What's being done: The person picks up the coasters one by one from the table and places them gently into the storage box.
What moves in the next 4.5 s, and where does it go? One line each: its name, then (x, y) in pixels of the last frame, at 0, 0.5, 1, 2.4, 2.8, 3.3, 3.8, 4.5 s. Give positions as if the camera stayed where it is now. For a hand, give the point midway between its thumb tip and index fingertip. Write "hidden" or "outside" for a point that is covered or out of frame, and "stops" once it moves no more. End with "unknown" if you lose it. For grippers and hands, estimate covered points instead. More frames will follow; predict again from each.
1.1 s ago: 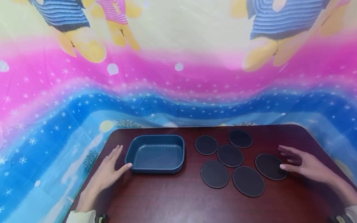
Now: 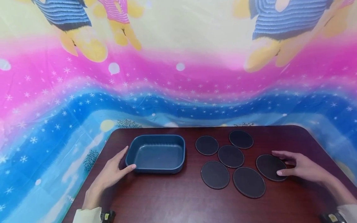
round dark coaster: (272, 167) (272, 167) (274, 165) (273, 163) (268, 157) (262, 155) (254, 153) (243, 149)
right hand: (278, 162) (276, 165) (280, 162) (283, 156) (278, 152) (273, 150) (264, 148) (253, 144)

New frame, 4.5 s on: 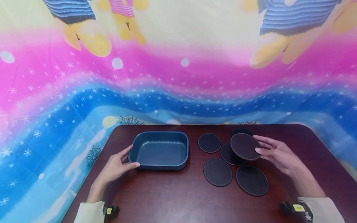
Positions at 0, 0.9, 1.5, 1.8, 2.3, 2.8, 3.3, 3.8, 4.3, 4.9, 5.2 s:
round dark coaster: (246, 147) (229, 145) (219, 145) (215, 144) (208, 146) (200, 145) (193, 145) (186, 145) (180, 145) (175, 145) (173, 147)
right hand: (257, 142) (240, 140) (230, 140) (226, 140) (219, 141) (209, 140) (203, 141) (196, 140) (190, 141) (184, 140) (181, 141)

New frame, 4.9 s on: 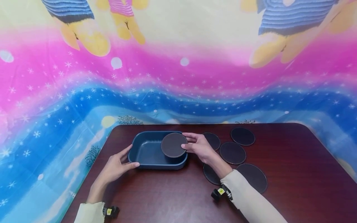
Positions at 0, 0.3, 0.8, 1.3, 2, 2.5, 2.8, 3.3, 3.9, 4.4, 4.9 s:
round dark coaster: (175, 145) (173, 146) (170, 149) (169, 150) (170, 151) (170, 155) stops
right hand: (183, 140) (181, 140) (177, 142) (176, 143) (173, 143) (183, 140) (197, 143) (215, 146) (235, 150) (250, 157) (256, 166)

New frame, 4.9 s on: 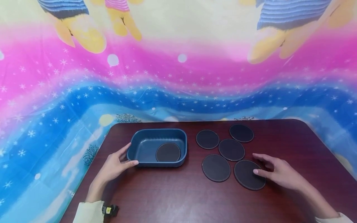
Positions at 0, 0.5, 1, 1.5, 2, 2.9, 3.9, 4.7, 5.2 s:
round dark coaster: (250, 175) (250, 175) (250, 173) (253, 173) (249, 163) (228, 141) (213, 143) (206, 143) (199, 142)
right hand: (255, 163) (253, 172) (254, 169) (258, 167) (258, 154) (240, 136) (224, 137) (217, 137) (210, 137)

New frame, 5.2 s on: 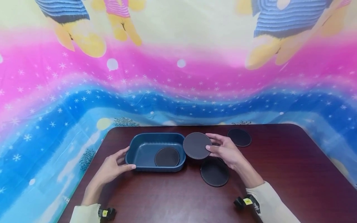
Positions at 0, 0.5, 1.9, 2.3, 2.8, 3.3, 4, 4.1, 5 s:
round dark coaster: (197, 146) (192, 143) (172, 145) (168, 146) (166, 147) (164, 148) (164, 149) (163, 149) (165, 156)
right hand: (208, 140) (203, 138) (182, 140) (178, 141) (175, 141) (173, 142) (172, 142) (171, 143) (179, 140)

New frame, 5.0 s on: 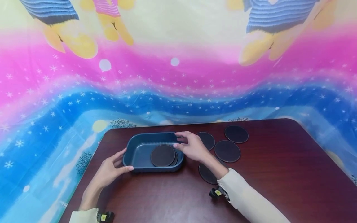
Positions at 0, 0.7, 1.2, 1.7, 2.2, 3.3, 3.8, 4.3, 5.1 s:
round dark coaster: (237, 134) (237, 134) (237, 134) (237, 134) (237, 134) (239, 133) (243, 134) (235, 132) (229, 132)
right hand: (176, 139) (210, 127) (225, 125) (235, 123) (238, 125) (246, 128) (253, 129) (246, 128) (241, 128)

